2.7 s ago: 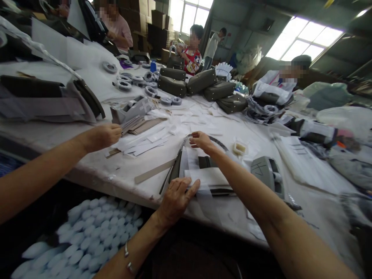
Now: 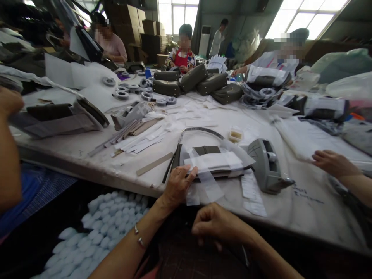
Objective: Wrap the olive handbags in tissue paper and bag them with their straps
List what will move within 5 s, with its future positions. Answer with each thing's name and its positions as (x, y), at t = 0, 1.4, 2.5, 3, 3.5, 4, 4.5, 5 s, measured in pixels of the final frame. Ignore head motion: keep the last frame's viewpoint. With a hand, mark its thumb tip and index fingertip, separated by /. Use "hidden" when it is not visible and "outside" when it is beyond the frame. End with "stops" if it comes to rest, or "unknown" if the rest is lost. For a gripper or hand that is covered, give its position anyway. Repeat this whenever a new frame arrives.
olive handbag with white paper padding: (210, 162) (210, 162) (208, 160) (203, 157) (201, 157) (201, 156) (203, 161) (208, 161)
translucent tissue paper strip: (201, 173) (193, 164) (188, 173) (185, 153) (186, 152) (187, 149) (185, 154) (188, 160)
left hand: (190, 177)/(198, 169) (189, 177)/(196, 167) (189, 173)/(196, 166) (188, 173)/(195, 166) (187, 173)/(195, 167) (188, 173)/(195, 167) (188, 173)/(195, 167) (185, 173)/(191, 163)
right hand: (194, 229)/(196, 235) (191, 198)/(188, 197) (199, 150)/(197, 150) unknown

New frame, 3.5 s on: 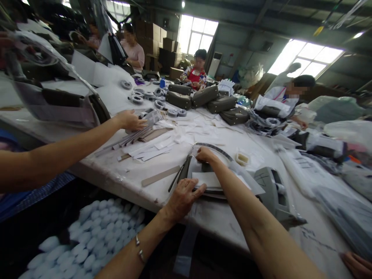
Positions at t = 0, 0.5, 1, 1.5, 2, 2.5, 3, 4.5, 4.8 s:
olive handbag with white paper padding: (213, 177) (213, 176) (214, 182) (220, 183) (219, 181) (214, 179) (215, 181) (209, 177) (214, 180)
translucent tissue paper strip: (195, 168) (196, 165) (196, 171) (199, 179) (200, 177) (198, 173) (198, 174) (198, 166) (197, 168)
right hand: (194, 153)/(195, 153) (200, 141)/(202, 142) (204, 155)/(205, 157) (206, 188)/(203, 189) (206, 175)/(205, 178) (193, 160)/(196, 164) (201, 163)/(196, 159) unknown

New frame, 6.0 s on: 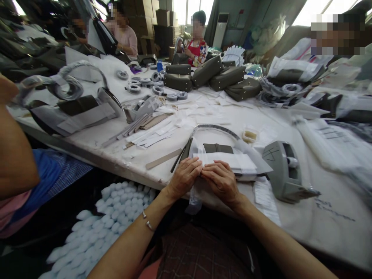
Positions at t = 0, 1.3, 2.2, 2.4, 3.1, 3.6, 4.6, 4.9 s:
olive handbag with white paper padding: (222, 160) (221, 158) (221, 157) (219, 158) (217, 157) (220, 160) (214, 160) (215, 162)
small piece of clear tape: hidden hidden hidden hidden hidden (301, 174) (234, 165) (197, 154)
left hand: (198, 173)/(204, 169) (204, 177)/(203, 171) (201, 164)/(203, 164) (207, 173)/(208, 163) stops
right hand: (204, 174)/(200, 173) (211, 168)/(204, 168) (202, 157)/(204, 161) (203, 157)/(204, 159) (306, 160)/(306, 165) (303, 169)/(304, 173) (237, 167)/(239, 171) (204, 156)/(203, 157)

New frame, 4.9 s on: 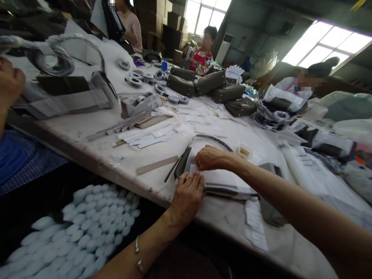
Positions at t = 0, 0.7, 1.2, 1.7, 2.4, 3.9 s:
small piece of clear tape: (196, 165) (195, 159) (206, 155) (201, 157) (199, 154) (202, 158)
right hand: (202, 168)/(201, 169) (197, 164)/(196, 159) (208, 152)/(207, 153) (203, 158)/(203, 157) (204, 158)/(199, 154) (200, 160)/(206, 160)

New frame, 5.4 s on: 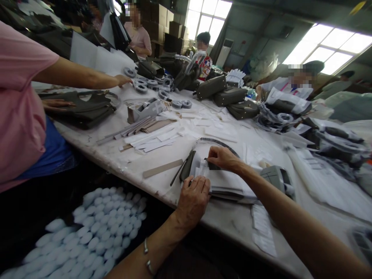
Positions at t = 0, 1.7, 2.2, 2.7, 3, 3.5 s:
olive handbag with white paper padding: (220, 179) hidden hidden (211, 173) (216, 175) (211, 178)
right hand: (210, 159)/(211, 160) (200, 157)/(196, 158) (202, 166)/(195, 155) unknown

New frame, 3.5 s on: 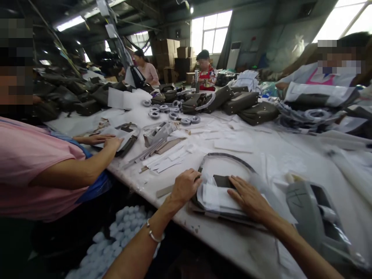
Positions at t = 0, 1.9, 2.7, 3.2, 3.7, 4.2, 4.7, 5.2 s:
brown hang tag with string: hidden (174, 110) (201, 152) (208, 164) (200, 170) (196, 169) (197, 161) (203, 160)
left hand: (200, 179)/(201, 176) (180, 107)/(178, 107) (211, 150)/(208, 151) (221, 152)/(220, 152) (211, 162)/(210, 163) (211, 160)/(209, 163) (211, 150)/(210, 154) (203, 146)/(204, 149)
right hand: (229, 189)/(228, 178) (199, 184)/(196, 173) (199, 154)/(200, 154) (214, 156)/(214, 160) (219, 155)/(221, 158) (215, 152)/(216, 155) (215, 153)/(219, 156) (223, 145)/(226, 152)

